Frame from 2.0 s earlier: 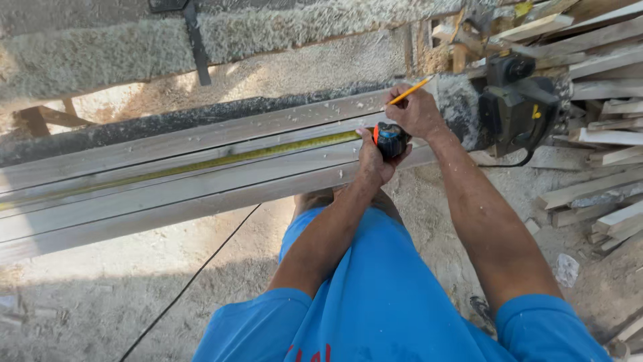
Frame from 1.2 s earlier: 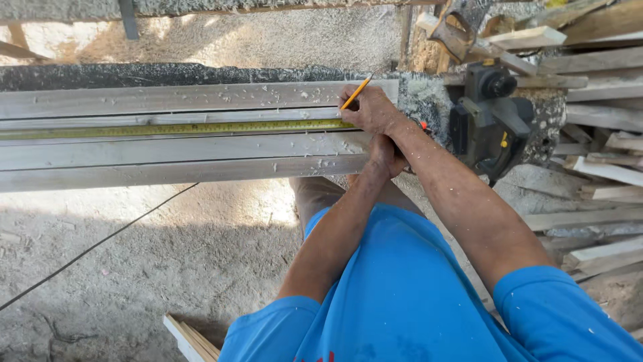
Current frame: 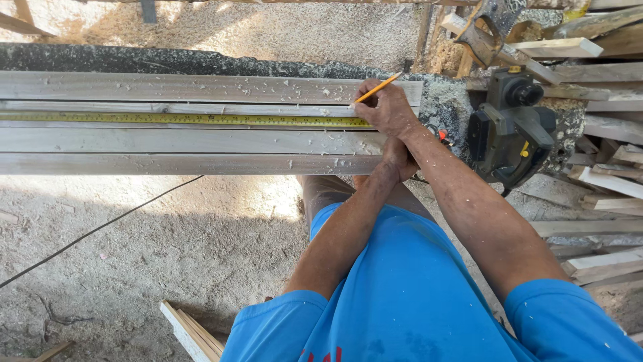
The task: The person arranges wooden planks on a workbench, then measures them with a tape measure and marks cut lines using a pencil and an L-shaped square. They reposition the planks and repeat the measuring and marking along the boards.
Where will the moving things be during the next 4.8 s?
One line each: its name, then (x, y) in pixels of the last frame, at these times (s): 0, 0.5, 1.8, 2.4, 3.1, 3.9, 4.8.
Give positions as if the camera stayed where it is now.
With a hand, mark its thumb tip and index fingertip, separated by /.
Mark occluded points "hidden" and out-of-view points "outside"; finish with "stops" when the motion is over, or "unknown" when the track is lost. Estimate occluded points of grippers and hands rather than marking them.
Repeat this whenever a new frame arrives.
black and orange tape measure: (435, 143) (430, 136) (437, 139) (422, 143) (419, 142) (441, 139) (438, 142)
yellow-orange pencil: (378, 87) (324, 92) (354, 74) (399, 91) (395, 90) (445, 89) (423, 96)
left hand: (411, 115)/(434, 119) (411, 113)/(437, 116) (409, 109)/(437, 114) (413, 106)/(445, 111) (408, 112)/(434, 114) (419, 110)/(448, 114) (426, 110)/(448, 113)
right hand: (344, 104)/(348, 98) (299, 108)/(303, 102) (317, 87)/(324, 85) (373, 112)/(378, 103) (373, 112)/(376, 106) (422, 107)/(424, 99) (406, 114)/(406, 105)

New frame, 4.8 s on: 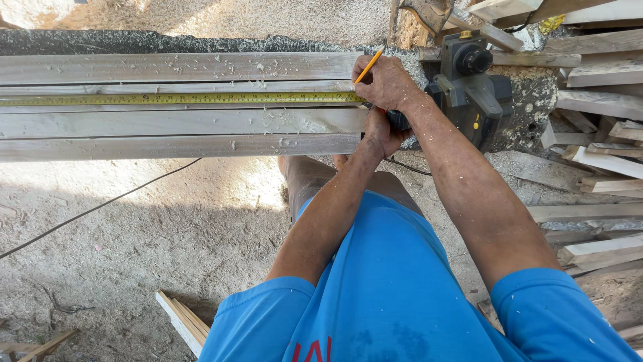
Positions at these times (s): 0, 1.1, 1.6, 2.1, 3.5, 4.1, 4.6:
black and orange tape measure: (398, 119) (382, 104) (353, 116) (311, 117) (396, 107) (504, 343) outside
yellow-orange pencil: (369, 66) (391, 68) (359, 95) (319, 92) (423, 103) (491, 304) outside
small dark try square: outside outside outside outside (379, 49) (520, 290) outside
left hand: (382, 84)/(407, 86) (339, 76)/(355, 78) (314, 98)/(330, 99) (298, 90)/(310, 91) (354, 110)/(354, 109) (453, 270)/(446, 264) (398, 355)/(398, 347)
right hand: (352, 87)/(353, 78) (377, 84)/(374, 75) (342, 132)/(349, 99) (311, 140)/(307, 95) (375, 111)/(400, 87) (477, 296)/(478, 282) outside

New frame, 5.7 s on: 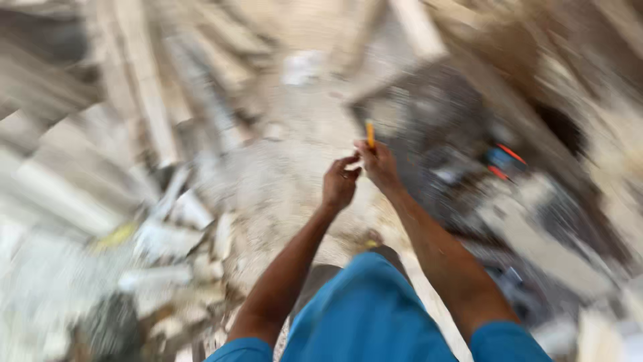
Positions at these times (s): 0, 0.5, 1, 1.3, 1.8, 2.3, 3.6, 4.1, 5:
yellow-orange pencil: (371, 136) outside outside outside hidden hidden outside outside outside
left hand: (358, 169)/(356, 157) outside outside outside outside outside outside outside outside
right hand: (360, 144)/(356, 146) outside outside outside unknown

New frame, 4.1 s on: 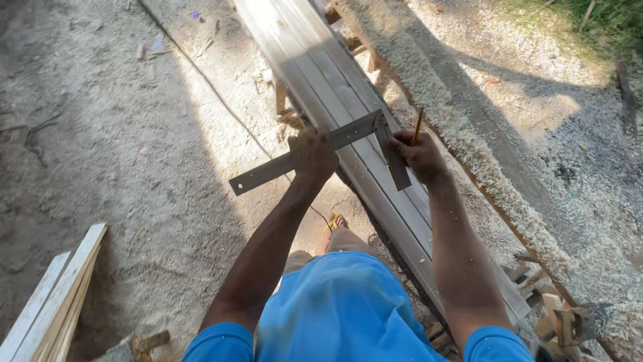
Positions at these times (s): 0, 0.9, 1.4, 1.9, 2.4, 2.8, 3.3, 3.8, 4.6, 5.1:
yellow-orange pencil: (417, 128) outside outside outside (319, 6) (357, 67) (434, 179) (427, 180) (443, 177) (383, 35)
large silver L-shaped square: (347, 134) outside outside outside outside outside (420, 111) (422, 132) (416, 114) (325, 9)
left hand: (330, 145)/(322, 128) outside outside outside outside outside (408, 119)/(403, 115) (413, 140)/(397, 134) (405, 127)/(397, 115) (319, 36)/(308, 24)
right hand: (391, 140)/(387, 139) outside outside outside outside/(317, 18) (344, 56)/(355, 77) (429, 167)/(430, 181) (427, 174)/(426, 191) (441, 169)/(441, 175) (359, 28)/(363, 34)

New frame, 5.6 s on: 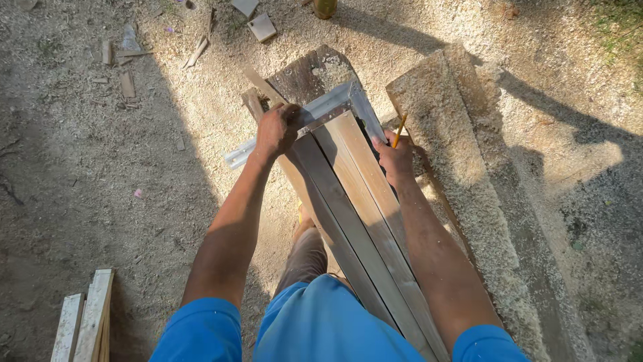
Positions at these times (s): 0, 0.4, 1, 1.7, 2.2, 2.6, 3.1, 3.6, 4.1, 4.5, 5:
yellow-orange pencil: (400, 131) (393, 140) (395, 141) (449, 243) (430, 302) (378, 296) (376, 314) (386, 316) (404, 292) (417, 277) (385, 286)
large silver L-shaped square: (323, 106) (322, 118) (322, 119) (380, 147) (474, 316) (401, 265) (396, 266) stops
left hand: (303, 118)/(308, 99) (300, 125)/(303, 117) (304, 126)/(302, 120) (435, 203)/(401, 174) (447, 329)/(433, 315) (428, 233)/(427, 227) (432, 269)/(433, 228) (431, 273)/(445, 229) (431, 272)/(451, 228) (429, 271)/(444, 224) (426, 272)/(441, 225)
right hand: (364, 127)/(365, 124) (362, 137)/(360, 136) (365, 137)/(367, 132) (405, 224)/(408, 211) (399, 296)/(423, 274) (358, 284)/(357, 293) (389, 299)/(380, 295) (400, 297)/(396, 291) (410, 282)/(426, 272) (421, 264)/(438, 256) (388, 272)/(404, 263)

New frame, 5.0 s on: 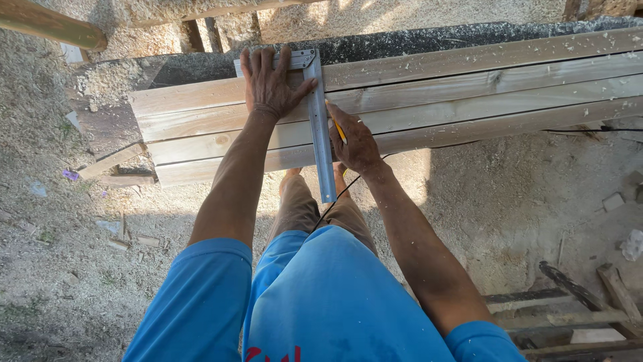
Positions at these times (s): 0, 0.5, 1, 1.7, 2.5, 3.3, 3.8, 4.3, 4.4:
yellow-orange pencil: (338, 128) (350, 198) (305, 130) (295, 151) (285, 102) (309, 199) (292, 160) (260, 156) (259, 154)
large silver L-shaped square: (318, 107) (320, 110) (258, 115) (271, 113) (270, 114) (274, 115) (234, 121) (222, 121) (228, 120)
left hand: (336, 73)/(293, 25) (332, 75)/(293, 30) (274, 82)/(226, 30) (285, 88)/(243, 31) (286, 90)/(243, 28) (288, 92)/(246, 33) (241, 72)/(199, 34) (233, 95)/(183, 32) (238, 99)/(189, 31)
right hand: (323, 118)/(322, 92) (338, 188)/(335, 171) (290, 118)/(291, 93) (276, 137)/(276, 111) (264, 92)/(269, 58) (296, 192)/(294, 169) (276, 148)/(274, 126) (239, 144)/(238, 120) (238, 142)/(237, 118)

